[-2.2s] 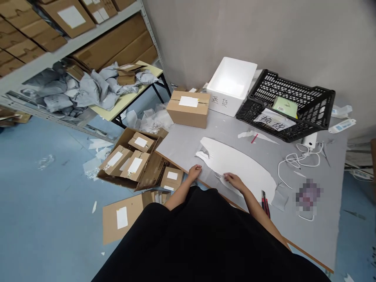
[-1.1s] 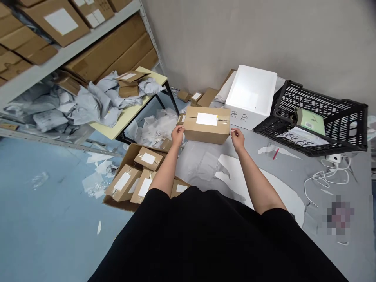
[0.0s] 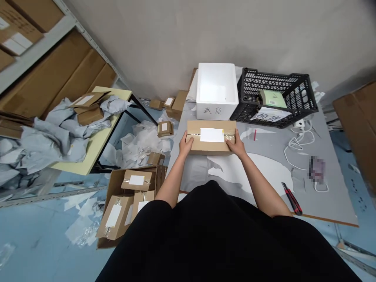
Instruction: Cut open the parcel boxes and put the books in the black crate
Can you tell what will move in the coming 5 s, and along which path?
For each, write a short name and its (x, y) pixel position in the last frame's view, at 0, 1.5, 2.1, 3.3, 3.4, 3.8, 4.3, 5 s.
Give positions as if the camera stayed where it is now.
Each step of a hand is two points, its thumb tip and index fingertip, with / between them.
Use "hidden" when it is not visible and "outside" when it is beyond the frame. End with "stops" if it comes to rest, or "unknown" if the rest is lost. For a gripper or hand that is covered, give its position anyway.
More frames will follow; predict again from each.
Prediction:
taped cardboard parcel box with white labels: (211, 137) (272, 166) (272, 166) (272, 166) (273, 166) (272, 166) (268, 166) (274, 170)
red and black utility knife: (293, 200) hidden (301, 194) (315, 185) (308, 192) (303, 201) (316, 207) (316, 207)
left hand: (192, 138)/(187, 130) (256, 167)/(248, 156) (256, 166)/(247, 156) (252, 168)/(248, 163) (252, 168)/(248, 163) (251, 167)/(247, 163) (246, 164)/(243, 161) (248, 171)/(248, 167)
right hand: (226, 141)/(236, 129) (294, 175)/(302, 163) (297, 192)/(293, 188) (300, 184)/(302, 180) (294, 188)/(295, 185) (291, 192)/(291, 190) unknown

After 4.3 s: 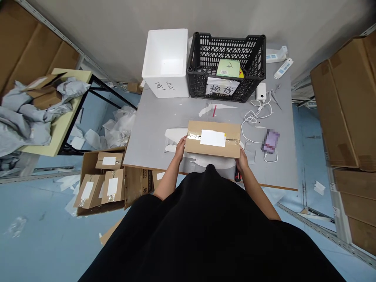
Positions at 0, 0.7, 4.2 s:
left hand: (185, 138)/(188, 136) (183, 143)/(188, 141) (186, 143)/(194, 145)

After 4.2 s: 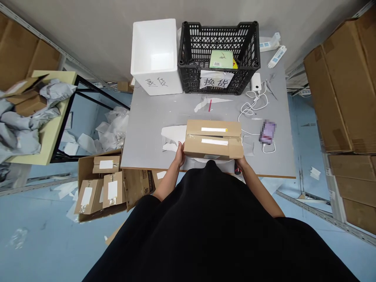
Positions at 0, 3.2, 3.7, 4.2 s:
taped cardboard parcel box with white labels: (214, 139) (218, 143) (219, 144) (204, 143)
right hand: (231, 148)/(228, 148) (237, 137)/(237, 143) unknown

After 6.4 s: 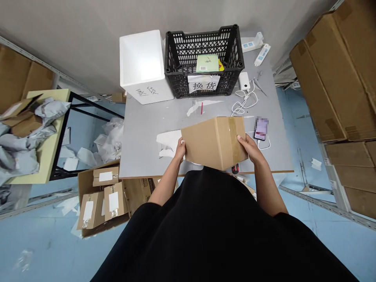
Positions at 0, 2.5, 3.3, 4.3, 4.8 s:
taped cardboard parcel box with white labels: (214, 143) (205, 140) (205, 142) (207, 145) (207, 145)
right hand: (238, 137)/(235, 135) (222, 144)/(218, 138) (217, 153)/(221, 143) (219, 164)/(216, 159) (230, 140)/(226, 141)

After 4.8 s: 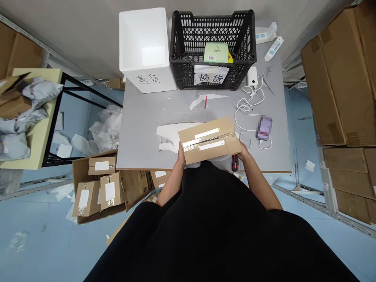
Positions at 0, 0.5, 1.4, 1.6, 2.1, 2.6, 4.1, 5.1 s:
red and black utility knife: (235, 162) (235, 162) (253, 143) (217, 138) (183, 140) (181, 139) (188, 143) (217, 148)

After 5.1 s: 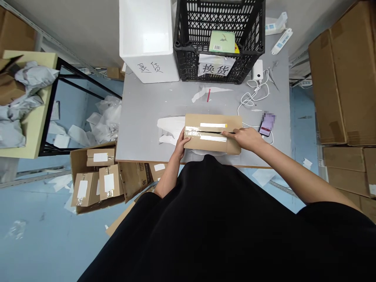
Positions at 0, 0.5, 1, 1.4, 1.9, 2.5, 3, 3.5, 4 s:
red and black utility knife: (231, 133) (244, 134) (254, 136) (257, 139) (256, 142) (256, 141) (255, 139) (253, 143) (256, 146)
left hand: (190, 138)/(186, 126) (190, 138)/(186, 126) (190, 138)/(186, 127) (191, 138)/(187, 126) (210, 143)/(201, 128) (238, 157)/(235, 134) stops
right hand: (238, 137)/(223, 132) (252, 138)/(234, 132) (264, 141)/(245, 134) (264, 143)/(250, 135) (253, 138)/(251, 129) (254, 138)/(250, 127) (253, 136)/(250, 127) (253, 140)/(247, 131) (254, 143)/(247, 134)

